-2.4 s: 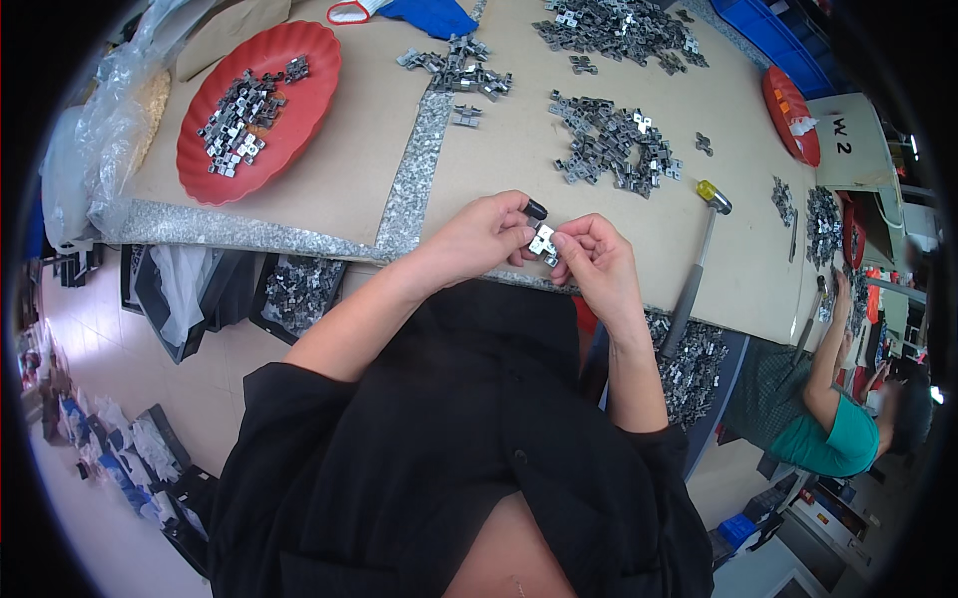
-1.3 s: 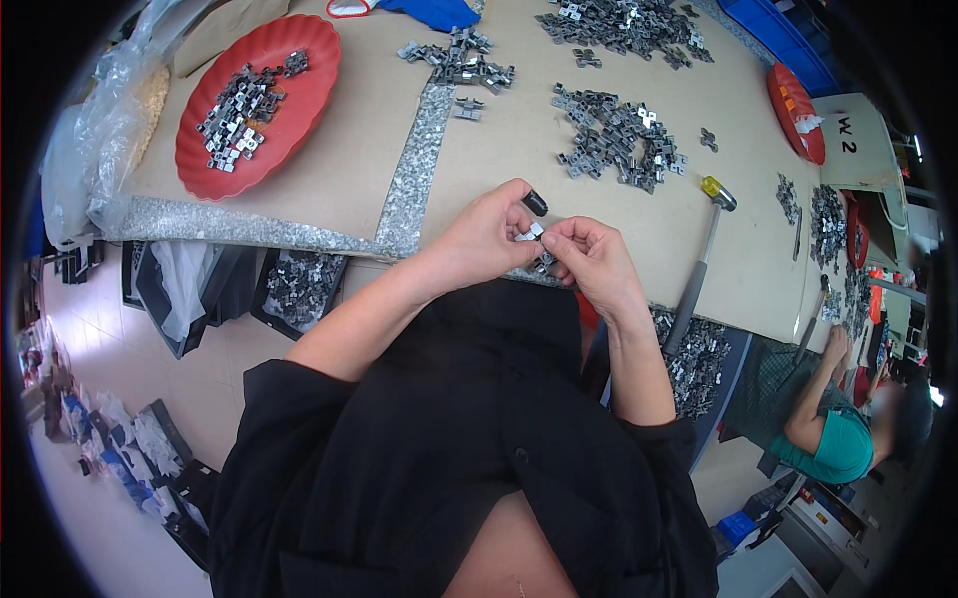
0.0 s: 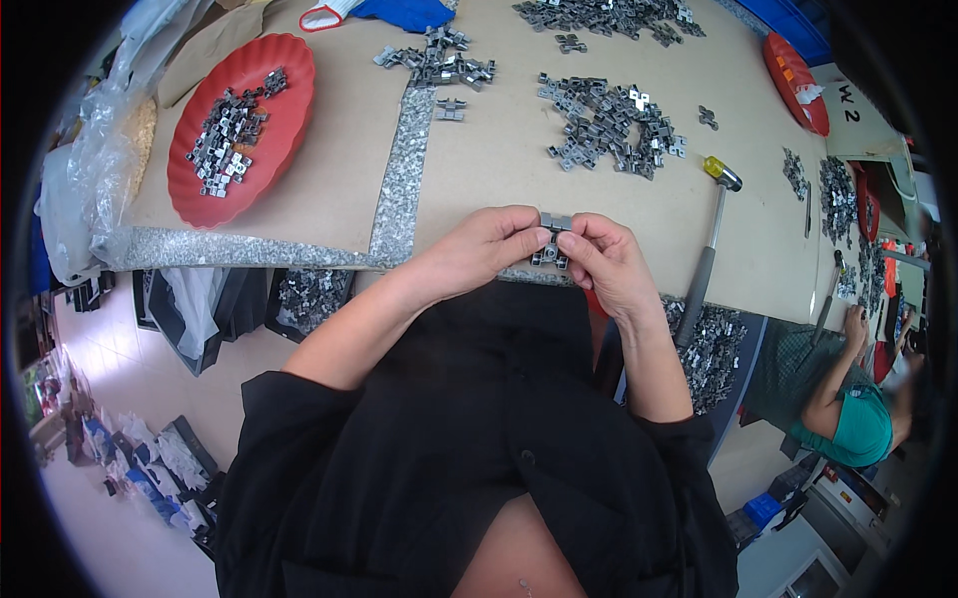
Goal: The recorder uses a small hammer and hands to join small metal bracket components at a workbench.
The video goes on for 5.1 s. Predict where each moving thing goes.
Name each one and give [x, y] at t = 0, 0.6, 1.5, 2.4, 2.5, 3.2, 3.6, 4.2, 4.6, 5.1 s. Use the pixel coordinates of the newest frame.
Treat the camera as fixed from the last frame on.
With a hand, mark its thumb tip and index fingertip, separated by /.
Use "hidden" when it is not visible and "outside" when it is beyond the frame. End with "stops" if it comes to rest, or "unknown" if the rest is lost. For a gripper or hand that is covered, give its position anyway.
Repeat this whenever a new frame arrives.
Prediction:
small hammer with yellow head: [708, 250] [708, 250] [606, 285] [611, 281] [617, 286] [706, 250] stops
two-piece metal bracket: [552, 239] [565, 205] [556, 199] [557, 197] [562, 198] [537, 179] hidden hidden hidden hidden
small metal bracket piece: [451, 109] [451, 109] [451, 109] [451, 109] [451, 109] [451, 109] [451, 109] [505, 181] [534, 207] [550, 220]
small metal bracket piece: hidden hidden hidden hidden hidden hidden hidden hidden [593, 170] [599, 217]
left hand: [552, 237]/[543, 259] [561, 237]/[537, 210] [548, 216]/[539, 188] [550, 218]/[538, 187] [554, 219]/[541, 190] [534, 213]/[511, 184] [417, 130]/[414, 104] [512, 171]/[515, 166] [532, 204]/[541, 201] [550, 221]/[551, 218]
right hand: [565, 235]/[567, 249] [583, 215]/[570, 226] [614, 338]/[620, 319] [616, 335]/[625, 313] [621, 337]/[631, 314] [692, 281]/[711, 281] [690, 278]/[711, 283] [628, 198]/[632, 188] [597, 189]/[607, 177] [593, 228]/[604, 209]

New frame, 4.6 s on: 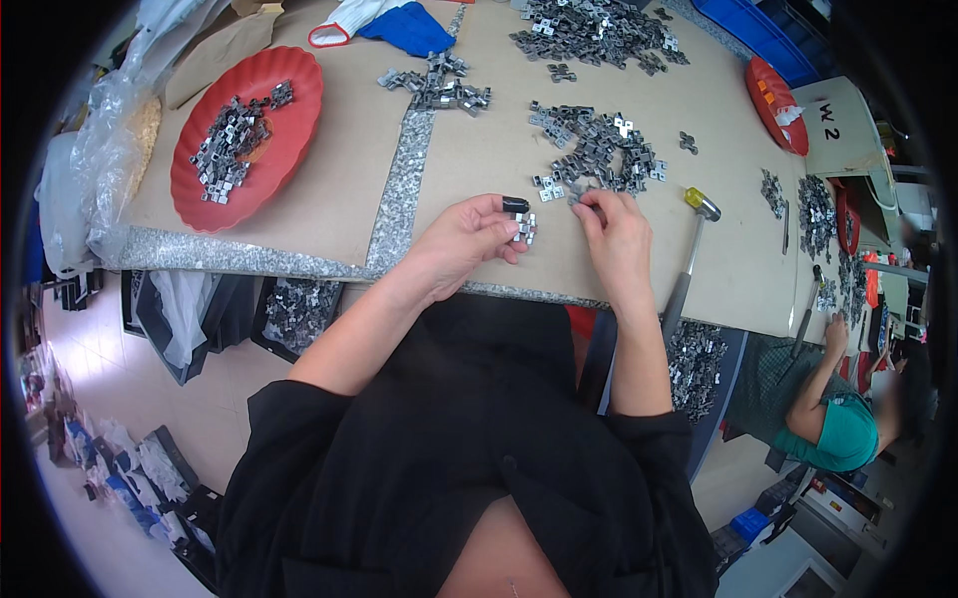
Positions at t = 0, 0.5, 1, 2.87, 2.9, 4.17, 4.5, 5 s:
small metal bracket piece: [522, 227] [537, 239] [539, 249] [532, 248] [532, 248] [549, 249] [577, 222] [554, 224]
small metal bracket piece: [578, 193] [583, 238] [557, 250] [544, 272] [544, 271] [544, 275] [565, 241] [541, 233]
left hand: [521, 224]/[529, 222] [537, 240]/[538, 237] [539, 247]/[538, 245] [542, 265]/[540, 244] [542, 266]/[540, 243] [550, 261]/[529, 283] [550, 250]/[541, 242] [534, 250]/[532, 218]
right hand: [582, 211]/[591, 200] [577, 248]/[588, 230] [555, 263]/[561, 258] [554, 249]/[551, 254] [557, 248]/[553, 253] [563, 260]/[560, 266] [585, 238]/[576, 244] [561, 248]/[553, 257]

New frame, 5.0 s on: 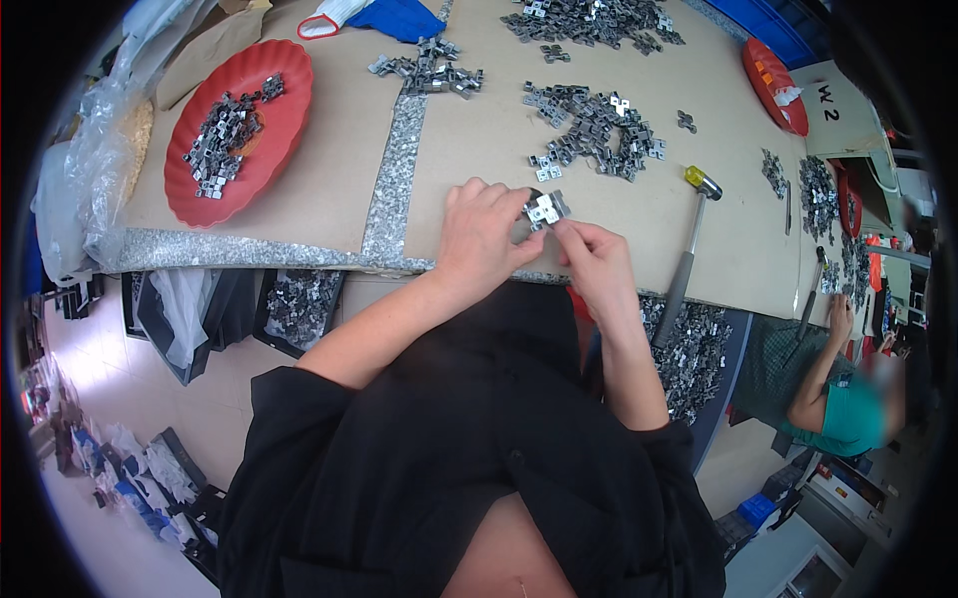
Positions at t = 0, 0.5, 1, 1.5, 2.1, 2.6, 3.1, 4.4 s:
small hammer with yellow head: [689, 253] [697, 258] [611, 290] [600, 294] [623, 292] [625, 285] [696, 259] [689, 241]
small heap of metal bracket pieces: [428, 70] [428, 70] [428, 70] [428, 70] [428, 70] [428, 70] [428, 70] [489, 152]
left hand: [532, 232]/[529, 199] [539, 236]/[539, 206] [544, 236]/[540, 206] [544, 236]/[540, 205] [545, 235]/[535, 209] [549, 236]/[533, 210] [553, 236]/[526, 214] [503, 149]/[489, 123]
right hand: [560, 229]/[553, 239] [678, 301]/[705, 288] [616, 354]/[610, 339] [610, 356]/[613, 338] [620, 351]/[624, 329] [621, 347]/[621, 332] [678, 307]/[695, 297] [584, 219]/[580, 211]

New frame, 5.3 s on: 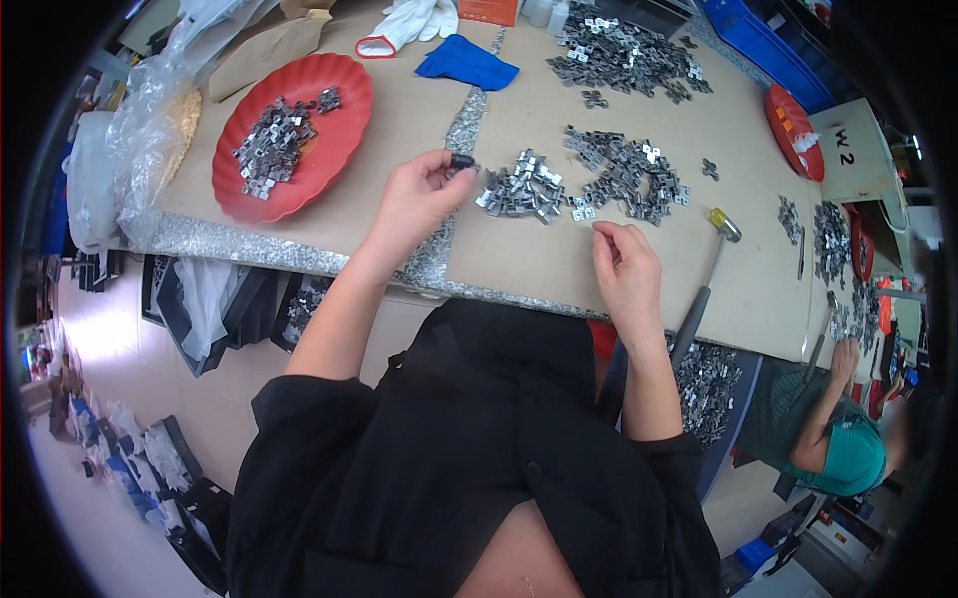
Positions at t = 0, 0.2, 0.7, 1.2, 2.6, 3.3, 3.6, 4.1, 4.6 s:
small hammer with yellow head: [707, 286] [707, 286] [707, 286] [707, 286] [707, 286] [707, 286] [707, 286] [712, 295] [629, 325]
small metal bracket piece: [581, 209] [582, 207] [599, 223] [586, 271] [579, 288] [591, 263] [591, 266] [580, 250] [580, 251]
small metal bracket piece: [476, 176] [515, 234] [562, 252] [568, 266] [580, 263] [602, 246] [603, 254] [594, 246] [593, 246]
left hand: [474, 177]/[468, 171] [509, 208]/[515, 235] [556, 235]/[561, 246] [572, 256]/[577, 263] [581, 280]/[569, 298] [590, 283]/[566, 261] [595, 295]/[584, 260] [570, 267]/[569, 234] [573, 264]/[569, 232]
right hand: [602, 240]/[600, 232] [597, 228]/[599, 213] [598, 229]/[603, 225] [603, 270]/[602, 273] [596, 271]/[588, 278] [616, 262]/[605, 265] [613, 267]/[604, 276] [694, 329]/[714, 326] [628, 374]/[627, 359]

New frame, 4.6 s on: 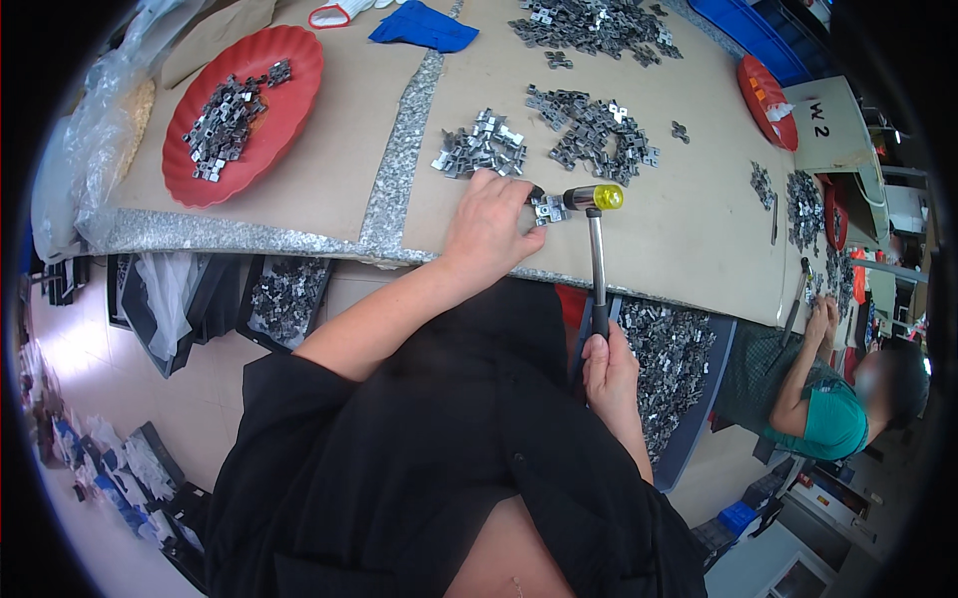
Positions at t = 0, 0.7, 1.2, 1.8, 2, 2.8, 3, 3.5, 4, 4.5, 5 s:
small hammer with yellow head: [599, 289] [590, 289] [679, 265] [672, 252] [670, 254] [671, 238] stops
small metal bracket piece: hidden hidden hidden hidden [462, 167] [510, 212] [521, 214] [530, 219] [530, 228] stops
small metal bracket piece: hidden hidden hidden hidden hidden hidden [598, 178] [584, 193] [549, 230] [552, 242] [541, 244]
left hand: [536, 227]/[531, 194] [538, 231]/[529, 196] [546, 229]/[529, 196] [402, 165]/[381, 134] [460, 183]/[451, 160] [508, 210]/[511, 199] [520, 211]/[528, 206] [530, 217]/[535, 217] [536, 224]/[539, 227] [533, 223]/[541, 226] [534, 230]/[538, 234]
right hand: [600, 340]/[598, 324] [597, 339]/[606, 320] [666, 303]/[685, 292] [656, 285]/[681, 273] [657, 290]/[681, 277] [568, 191]/[586, 181] [568, 201]/[592, 192] [603, 195]/[595, 188] [565, 230]/[558, 226] [569, 224]/[559, 222] [549, 230]/[544, 231]

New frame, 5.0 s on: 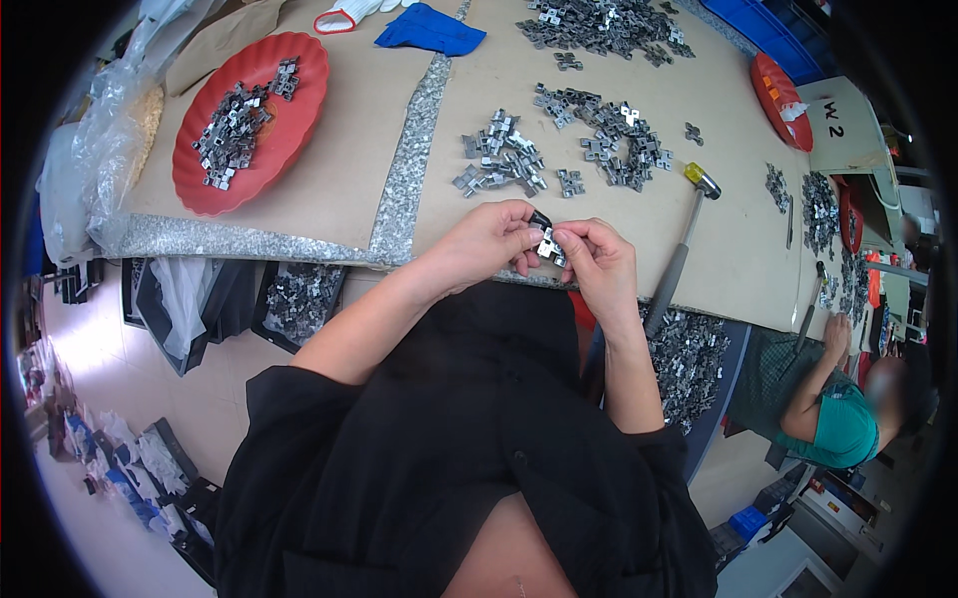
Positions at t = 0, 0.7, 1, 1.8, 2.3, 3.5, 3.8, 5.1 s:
small hammer with yellow head: [684, 244] [684, 244] [684, 244] [684, 244] [684, 244] [620, 304] [604, 297] [691, 258]
small metal bracket piece: [540, 233] [565, 217] [566, 226] [586, 215] [566, 217] [573, 217] hidden hidden
small metal bracket piece: [552, 250] [570, 241] [564, 253] [576, 233] [553, 223] [560, 221] hidden hidden
left hand: [545, 236]/[550, 239] [562, 234]/[556, 233] [564, 241]/[548, 263] [571, 241]/[550, 246] [546, 236]/[536, 206] [553, 236]/[542, 209] unknown
right hand: [561, 236]/[556, 235] [584, 223]/[570, 225] [581, 235]/[569, 239] [597, 229]/[587, 229] [667, 277]/[705, 273] [618, 367]/[627, 347] [611, 366]/[618, 347] [588, 254]/[579, 245]

